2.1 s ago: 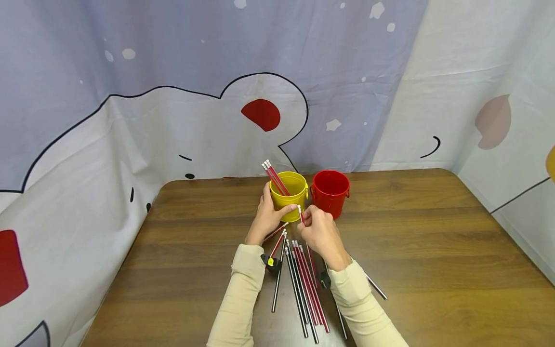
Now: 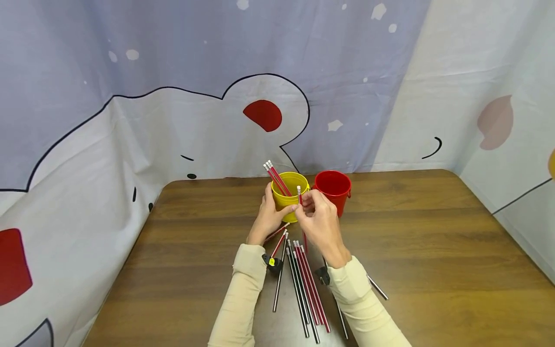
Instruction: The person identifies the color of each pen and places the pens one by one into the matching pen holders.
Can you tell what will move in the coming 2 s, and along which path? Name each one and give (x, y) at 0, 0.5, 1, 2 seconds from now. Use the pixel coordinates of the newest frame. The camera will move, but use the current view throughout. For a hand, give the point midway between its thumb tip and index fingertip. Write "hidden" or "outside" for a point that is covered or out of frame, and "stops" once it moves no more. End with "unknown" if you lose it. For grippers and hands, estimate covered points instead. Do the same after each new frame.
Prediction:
red pencil with white eraser: (303, 222) (300, 197) (297, 177) (294, 171)
right hand: (299, 203) (297, 180) (297, 160) (293, 156)

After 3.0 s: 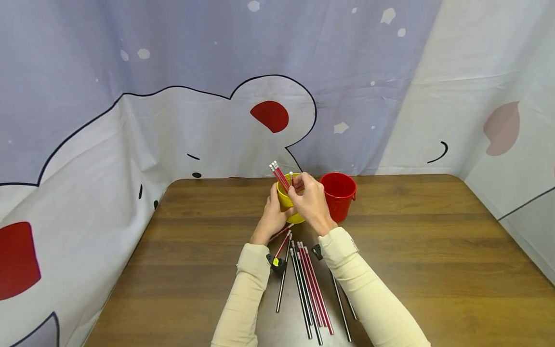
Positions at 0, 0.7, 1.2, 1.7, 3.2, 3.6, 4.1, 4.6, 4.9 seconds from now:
red pencil with white eraser: (318, 290) (318, 290) (318, 290) (318, 290) (321, 286) (319, 284) (317, 274) (315, 256) (312, 247)
right hand: (292, 185) (305, 199) (310, 215) (306, 243) (308, 253) (307, 252) (309, 245) (310, 226) (308, 219)

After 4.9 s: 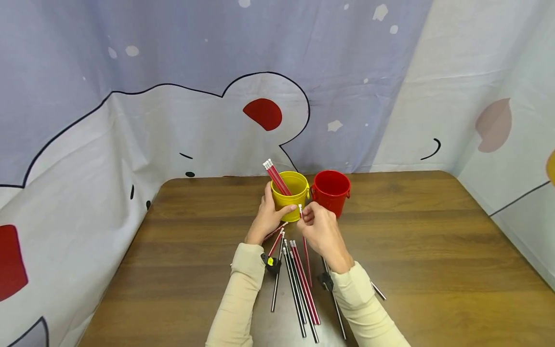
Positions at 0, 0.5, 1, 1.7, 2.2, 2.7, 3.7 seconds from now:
red pencil with white eraser: (306, 246) (304, 233) (304, 228) (301, 227) (302, 216) (298, 195) (291, 161)
right hand: (302, 218) (302, 209) (302, 206) (300, 206) (301, 196) (299, 176) (290, 142)

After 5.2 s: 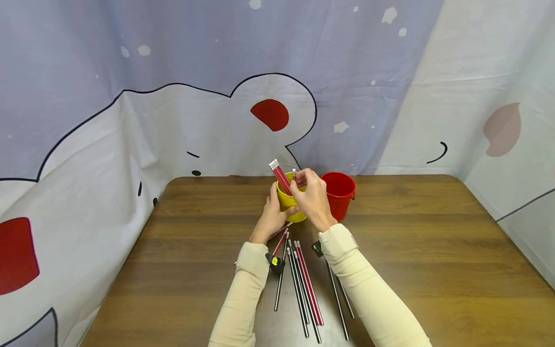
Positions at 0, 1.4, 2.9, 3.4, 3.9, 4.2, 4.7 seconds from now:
red pencil with white eraser: (310, 282) (310, 282) (313, 283) (311, 283) (309, 273) (308, 267) (307, 256)
right hand: (293, 180) (304, 217) (301, 250) (300, 250) (298, 240) (298, 232) (301, 222)

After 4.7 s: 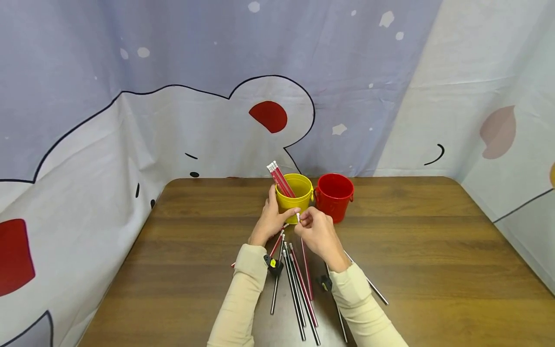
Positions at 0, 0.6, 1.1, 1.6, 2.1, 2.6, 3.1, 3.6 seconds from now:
red pencil with white eraser: (305, 257) (305, 246) (303, 236) (302, 232) (301, 231) (302, 211) (299, 184) (298, 167)
right hand: (300, 223) (301, 215) (302, 208) (301, 208) (299, 207) (302, 189) (300, 164) (299, 144)

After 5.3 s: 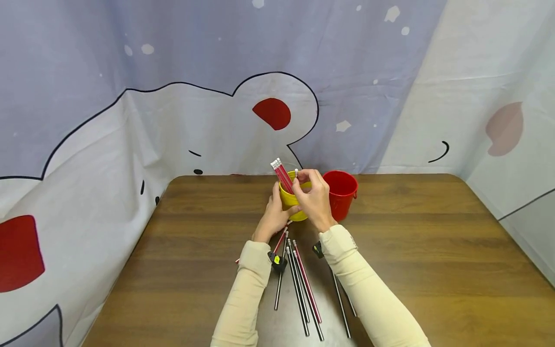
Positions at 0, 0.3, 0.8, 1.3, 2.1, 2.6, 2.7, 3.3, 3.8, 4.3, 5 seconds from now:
red pencil with white eraser: (307, 280) (307, 280) (307, 280) (307, 280) (307, 280) (309, 281) (310, 281) (312, 283) (311, 284) (310, 272) (309, 246)
right hand: (295, 178) (295, 184) (306, 195) (304, 215) (296, 244) (297, 247) (298, 248) (300, 250) (298, 250) (299, 235) (306, 212)

